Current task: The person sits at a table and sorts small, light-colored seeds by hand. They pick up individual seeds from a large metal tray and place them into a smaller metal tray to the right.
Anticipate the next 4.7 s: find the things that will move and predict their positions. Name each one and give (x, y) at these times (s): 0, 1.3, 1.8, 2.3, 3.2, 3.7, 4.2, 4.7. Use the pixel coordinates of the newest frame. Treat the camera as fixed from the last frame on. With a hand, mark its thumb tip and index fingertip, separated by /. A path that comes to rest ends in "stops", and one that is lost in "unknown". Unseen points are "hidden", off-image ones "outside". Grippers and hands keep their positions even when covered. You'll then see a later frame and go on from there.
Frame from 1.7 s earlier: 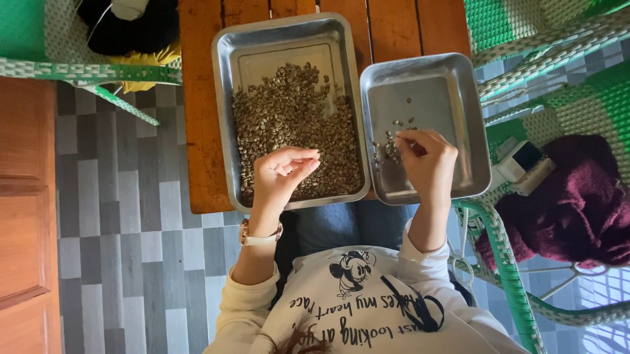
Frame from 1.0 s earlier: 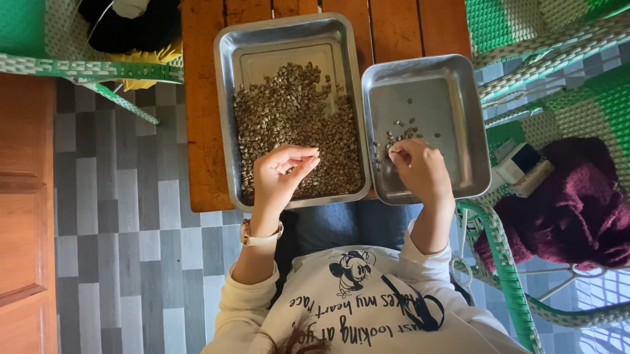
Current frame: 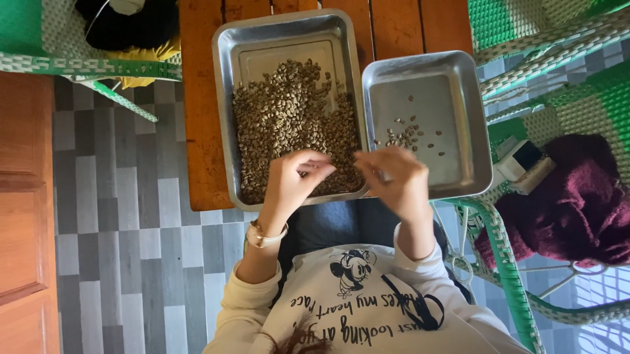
small tan seed: (332, 165) (333, 166) (336, 165) (392, 139) hidden hidden hidden hidden
small tan seed: hidden hidden hidden hidden (343, 172) (392, 141) hidden hidden
left hand: (332, 168)/(327, 160) (334, 171)/(333, 167) (337, 169)/(340, 164) (333, 167)/(331, 156) (343, 174)/(331, 167) (313, 165)/(312, 160) (314, 161)/(316, 160) (335, 170)/(334, 165)
right hand: (360, 160)/(361, 160) (339, 169)/(336, 166) (345, 164)/(339, 165) (394, 144)/(393, 140) (348, 169)/(349, 165) (393, 144)/(395, 136) (366, 155)/(367, 146) (349, 168)/(348, 161)

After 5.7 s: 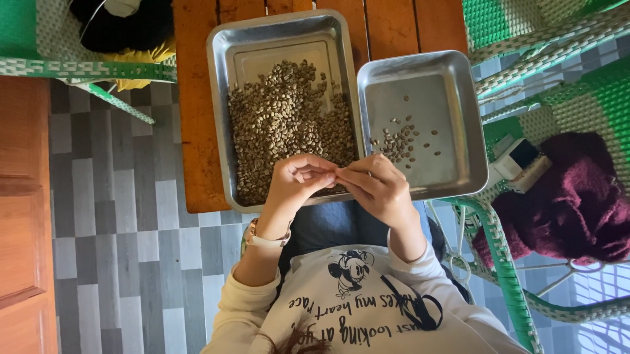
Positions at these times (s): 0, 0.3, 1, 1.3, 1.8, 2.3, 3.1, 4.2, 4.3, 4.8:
small tan seed: hidden hidden hidden hidden hidden hidden (331, 162) (385, 141) hidden hidden
left hand: (337, 179)/(336, 168) (335, 169)/(338, 152) (304, 169)/(300, 156) (305, 164)/(304, 163) (300, 157)/(302, 163) (303, 157)/(307, 160) (335, 169)/(330, 147) (308, 167)/(306, 155) stops
right hand: (339, 173)/(338, 173) (345, 162)/(345, 162) (387, 152)/(390, 149) (384, 163)/(382, 157) (376, 164)/(374, 154) (358, 165)/(359, 158) (336, 169)/(333, 161) (388, 146)/(388, 140) (388, 152)/(387, 145) (379, 159)/(379, 148)

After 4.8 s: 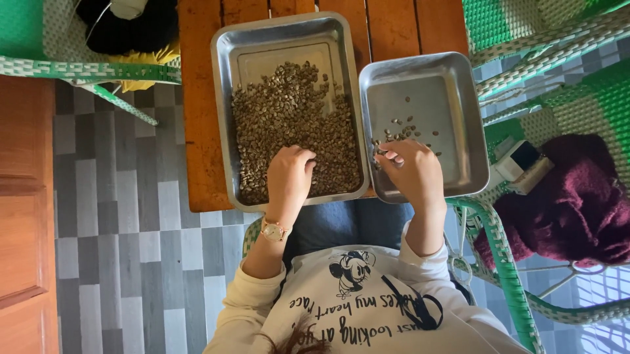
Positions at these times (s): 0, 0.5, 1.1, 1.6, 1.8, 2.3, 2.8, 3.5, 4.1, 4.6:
small tan seed: hidden hidden hidden (325, 164) (334, 168) (334, 167) (386, 139) hidden hidden hidden
left hand: (313, 162)/(312, 158) (311, 155)/(312, 155) (305, 157)/(312, 156) (321, 164)/(327, 162) (329, 173)/(332, 168) (335, 174)/(332, 168) (321, 168)/(318, 156) (313, 157)/(316, 158) (336, 176)/(331, 162) (339, 177)/(333, 164)
right hand: (381, 160)/(381, 148) (369, 159)/(372, 151) (360, 161)/(363, 154) (350, 162)/(349, 150) (342, 169)/(338, 158) (342, 169)/(338, 166) (390, 143)/(387, 138) (359, 155)/(360, 151) (340, 173)/(335, 168) (343, 168)/(340, 164)

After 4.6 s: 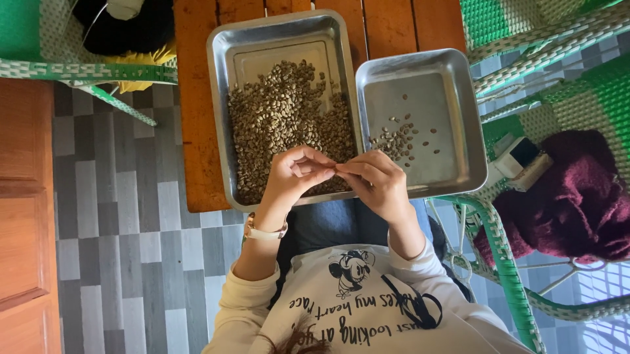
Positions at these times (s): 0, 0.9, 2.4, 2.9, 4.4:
small tan seed: hidden hidden (329, 164) (333, 171) (345, 179)
left hand: (335, 176)/(330, 163) (325, 162)/(322, 149) (332, 171)/(326, 161) (338, 177)/(329, 164) (341, 183)/(347, 176)
right hand: (339, 167)/(336, 163) (371, 145)/(369, 141) (334, 170)/(332, 161) (336, 172)/(333, 171) (341, 180)/(345, 181)

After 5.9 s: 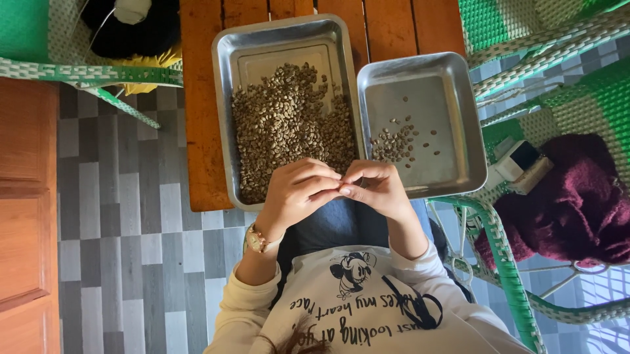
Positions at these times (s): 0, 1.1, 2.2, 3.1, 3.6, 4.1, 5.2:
small tan seed: hidden hidden hidden hidden hidden (313, 151) (335, 160)
left hand: (343, 183)/(342, 187) (308, 159)/(309, 160) (336, 190)/(336, 161) (318, 163)/(313, 145) (309, 157)/(309, 156) (311, 151)/(311, 150) (339, 164)/(338, 148)
right hand: (337, 189)/(343, 189) (372, 143)/(378, 130) (332, 186)/(330, 178) (381, 150)/(382, 145) (384, 145)/(386, 137) (355, 153)/(354, 150) (341, 164)/(340, 157)

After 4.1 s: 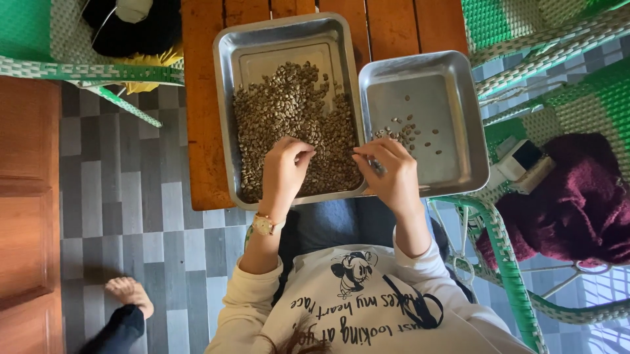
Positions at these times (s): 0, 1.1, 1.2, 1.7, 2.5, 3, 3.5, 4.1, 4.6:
small tan seed: (314, 150) (336, 160) (339, 158) hidden hidden hidden hidden hidden hidden
small tan seed: hidden hidden hidden hidden (325, 159) (332, 169) (335, 166) hidden hidden
left hand: (311, 151)/(312, 150) (339, 163)/(338, 148) (338, 161)/(339, 140) (313, 166)/(308, 153) (325, 160)/(322, 156) (338, 179)/(331, 170) (336, 172)/(334, 164) (334, 166)/(327, 155) (339, 168)/(333, 149)
right hand: (356, 153)/(354, 150) (342, 164)/(340, 157) (342, 160)/(341, 154) (387, 140)/(390, 129) (345, 159)/(343, 150) (334, 174)/(333, 168) (342, 165)/(340, 164) (365, 150)/(369, 139) (342, 166)/(341, 161)

